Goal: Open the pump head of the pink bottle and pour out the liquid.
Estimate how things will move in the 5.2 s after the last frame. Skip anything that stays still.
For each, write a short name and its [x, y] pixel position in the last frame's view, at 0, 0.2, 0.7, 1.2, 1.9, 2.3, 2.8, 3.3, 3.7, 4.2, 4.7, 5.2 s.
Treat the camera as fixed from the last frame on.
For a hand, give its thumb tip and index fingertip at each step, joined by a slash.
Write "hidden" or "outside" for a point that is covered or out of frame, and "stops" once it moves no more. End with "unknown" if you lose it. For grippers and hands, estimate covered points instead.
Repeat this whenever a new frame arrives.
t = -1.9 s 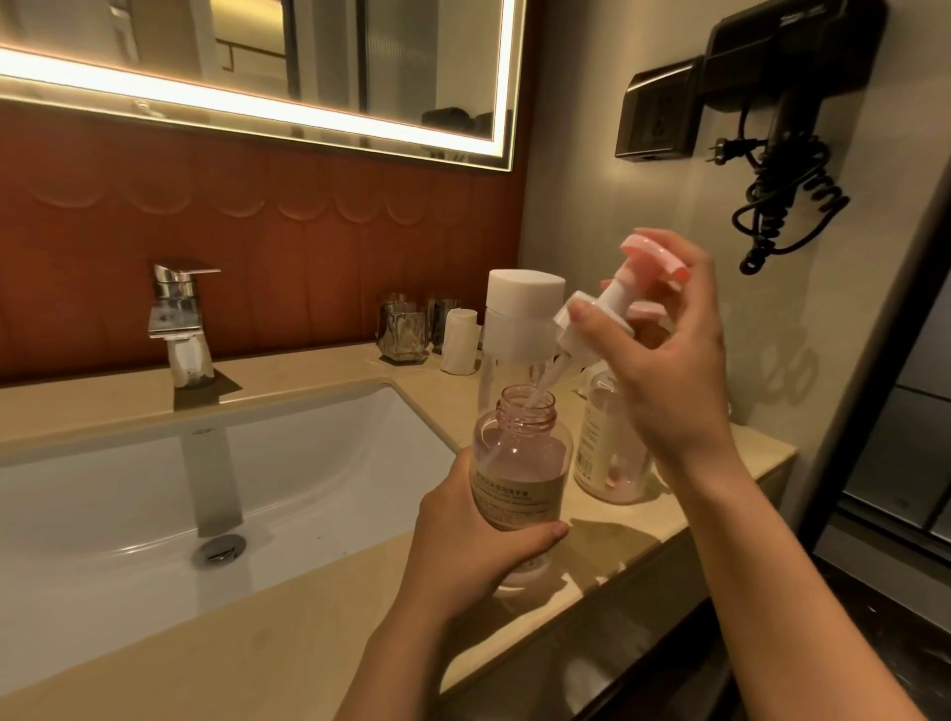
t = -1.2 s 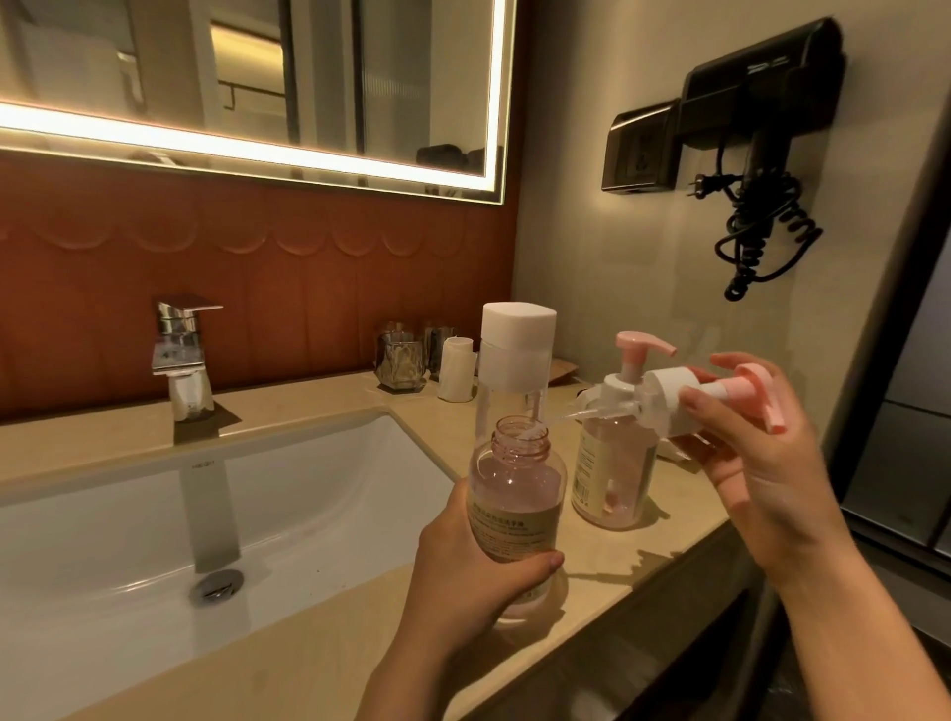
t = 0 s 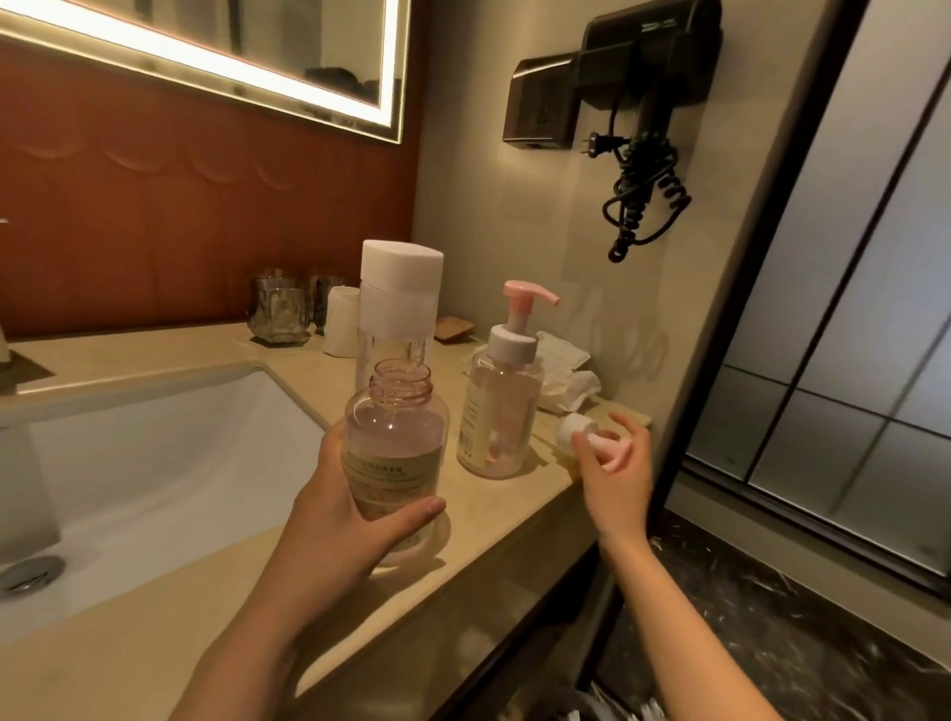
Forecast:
pink translucent bottle: [395, 450] [396, 449] [397, 447] [387, 440] [389, 428] [387, 430] [408, 415] [412, 429] [416, 442] [422, 461] stops
pink and white pump head: [590, 439] [567, 414] [556, 402] hidden hidden hidden hidden hidden [539, 425] stops
pink translucent bottle: [499, 412] [499, 412] [499, 412] [499, 413] [478, 468] [471, 478] [469, 478] [434, 468] [385, 461] [390, 466] [392, 461] [392, 457]
pink and white pump head: [519, 323] [519, 323] [519, 323] [514, 318] [494, 347] [480, 354] [474, 355] [434, 351] [372, 348] [372, 352] [359, 348] [362, 343]
left hand: [447, 512]/[381, 402] [448, 509]/[380, 399] [441, 513]/[371, 420] [426, 513]/[351, 411] [398, 486]/[385, 448] [373, 484]/[404, 456] [395, 500]/[435, 446] [437, 506]/[404, 407] [451, 498]/[381, 408] [443, 502]/[375, 398] [440, 502]/[376, 401] [441, 500]/[373, 393]
right hand: [578, 429]/[609, 409] [550, 410]/[571, 388] [539, 405]/[556, 384] [517, 329]/[523, 317] [473, 383]/[496, 353] [464, 391]/[489, 358] [462, 391]/[491, 355] [414, 381]/[454, 346] [325, 377]/[404, 351] [361, 387]/[379, 346] [345, 375]/[385, 328] [330, 369]/[404, 292]

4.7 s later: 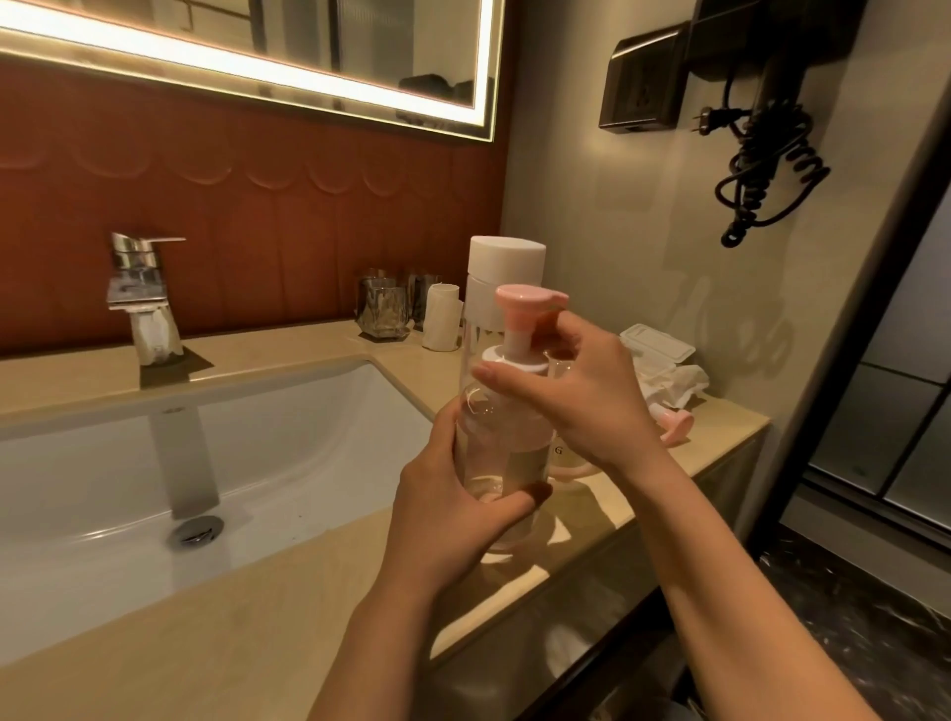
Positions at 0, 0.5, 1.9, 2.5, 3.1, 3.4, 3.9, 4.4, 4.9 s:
pink and white pump head: [519, 339] [518, 337] [514, 335] [514, 333] [516, 334] [518, 334] [515, 337] [595, 256] [725, 283]
left hand: [554, 492]/[491, 392] [554, 490]/[488, 384] [552, 490]/[487, 389] [548, 489]/[489, 395] [554, 485]/[484, 383] [553, 483]/[485, 385] [556, 480]/[482, 382] stops
right hand: [470, 367]/[500, 322] [457, 361]/[518, 287] [479, 380]/[513, 254] [477, 376]/[535, 253] [478, 366]/[528, 245] [459, 355]/[510, 249] [458, 367]/[515, 243] [554, 263]/[632, 177] [712, 278]/[759, 235]

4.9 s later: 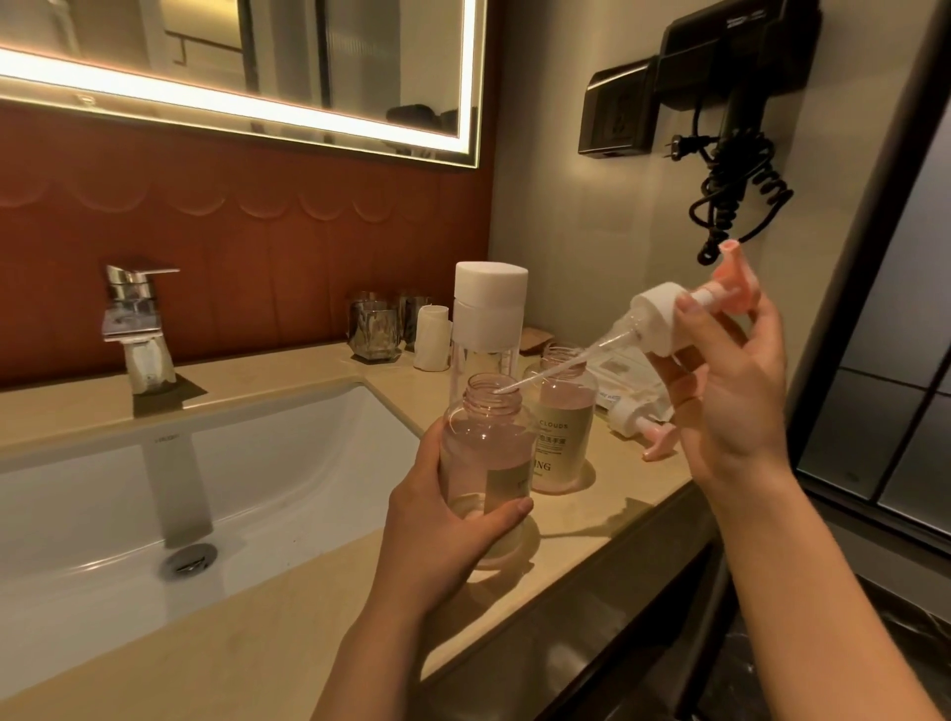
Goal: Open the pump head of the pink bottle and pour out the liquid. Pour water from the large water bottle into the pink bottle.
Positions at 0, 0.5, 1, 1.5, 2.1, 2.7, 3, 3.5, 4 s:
pink and white pump head: [681, 311] [730, 416] [674, 448] [612, 429] [608, 445] stops
large clear water bottle: [484, 349] [484, 349] [484, 349] [484, 349] [484, 349] [484, 349] [477, 351] [373, 349] [231, 421]
white water bottle cap: [490, 284] [490, 284] [490, 284] [490, 284] [490, 284] [487, 284] [471, 284] [367, 234] [259, 246]
left hand: [543, 504]/[464, 405] [542, 509]/[463, 402] [544, 507]/[466, 400] [542, 504]/[471, 405] [543, 504]/[461, 396] [548, 501]/[432, 385] [513, 454]/[432, 390] [404, 430]/[324, 378] [346, 466]/[254, 394]
right hand: [681, 300]/[723, 259] [730, 408]/[762, 383] [645, 444]/[692, 441] [597, 434]/[602, 397] [629, 431]/[607, 350] [440, 275]/[478, 242] [435, 301]/[469, 268] [306, 253]/[344, 204] [127, 206]/[234, 226]

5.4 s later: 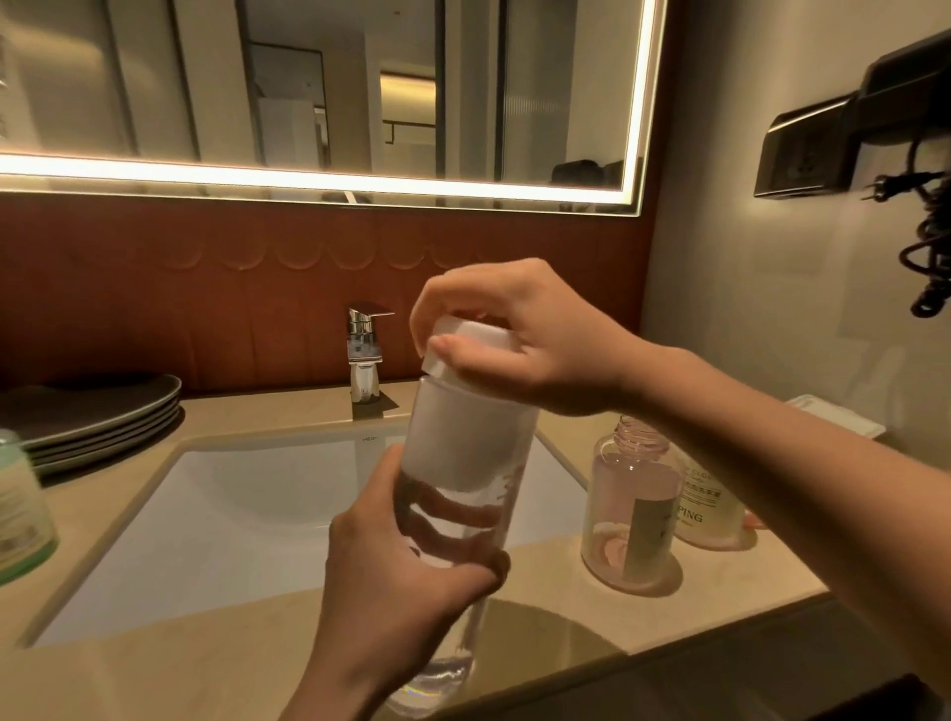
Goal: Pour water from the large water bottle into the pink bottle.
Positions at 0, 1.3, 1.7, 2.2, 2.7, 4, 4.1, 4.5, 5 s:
large clear water bottle: [458, 498] [420, 499] [436, 491] [382, 473] [401, 457] [521, 381] [521, 386] [534, 401] [549, 395]
white water bottle cap: [478, 354] [474, 375] [487, 372] [525, 513] [501, 612] [511, 570] stops
left hand: [517, 573]/[465, 468] [478, 560]/[398, 465] [485, 565]/[413, 469] [439, 551]/[382, 454] [451, 525]/[400, 438] [508, 436]/[525, 358] [506, 441]/[525, 365] [524, 461]/[544, 378] [539, 450]/[564, 375]
right hand: [413, 323]/[413, 340] [420, 331]/[407, 303] [444, 376]/[420, 337] [517, 554]/[467, 437] [479, 644]/[458, 537] [585, 504]/[689, 433] [581, 502]/[688, 432] stops

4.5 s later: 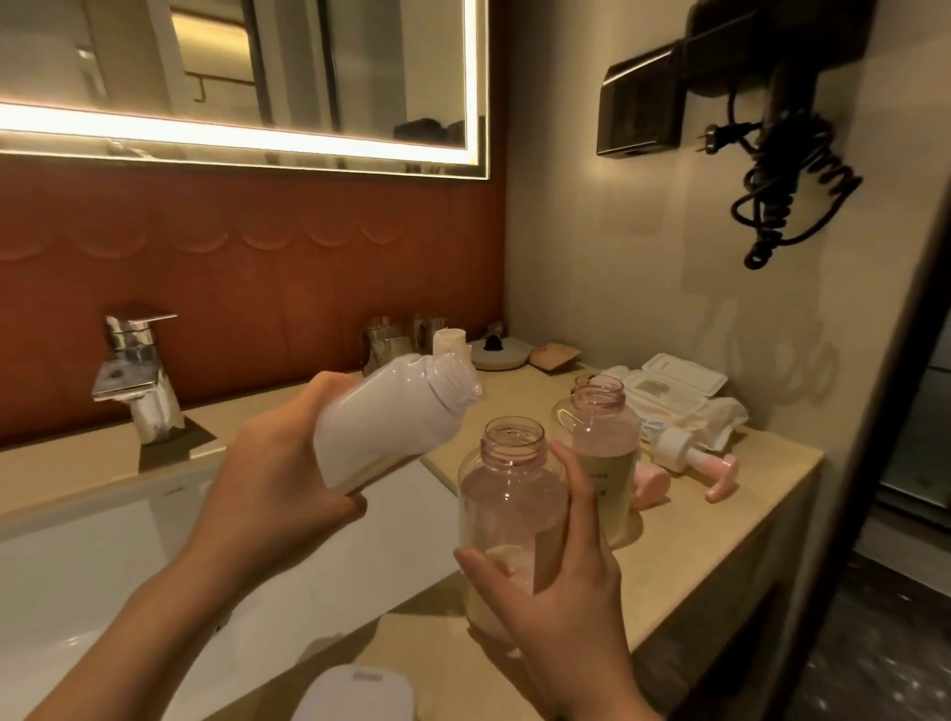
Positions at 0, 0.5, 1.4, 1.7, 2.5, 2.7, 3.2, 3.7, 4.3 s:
pink translucent bottle: [513, 523] [511, 517] [498, 519] [497, 521] [497, 524] [497, 526] [491, 533] stops
large clear water bottle: [361, 434] [386, 422] [371, 421] [369, 422] [367, 420] [365, 419] [361, 417] stops
left hand: [373, 503]/[382, 391] [392, 484]/[409, 381] [374, 477]/[399, 375] [369, 475]/[394, 379] [367, 473]/[391, 374] [364, 473]/[391, 375] [361, 471]/[393, 374] [356, 470]/[386, 372] [354, 468]/[383, 373]
right hand: [447, 546]/[572, 430] [445, 549]/[564, 429] [445, 570]/[546, 427] [446, 565]/[549, 431] [450, 565]/[549, 433] [450, 566]/[546, 433] [517, 521]/[541, 431] [518, 528]/[540, 435] [546, 509]/[543, 439]

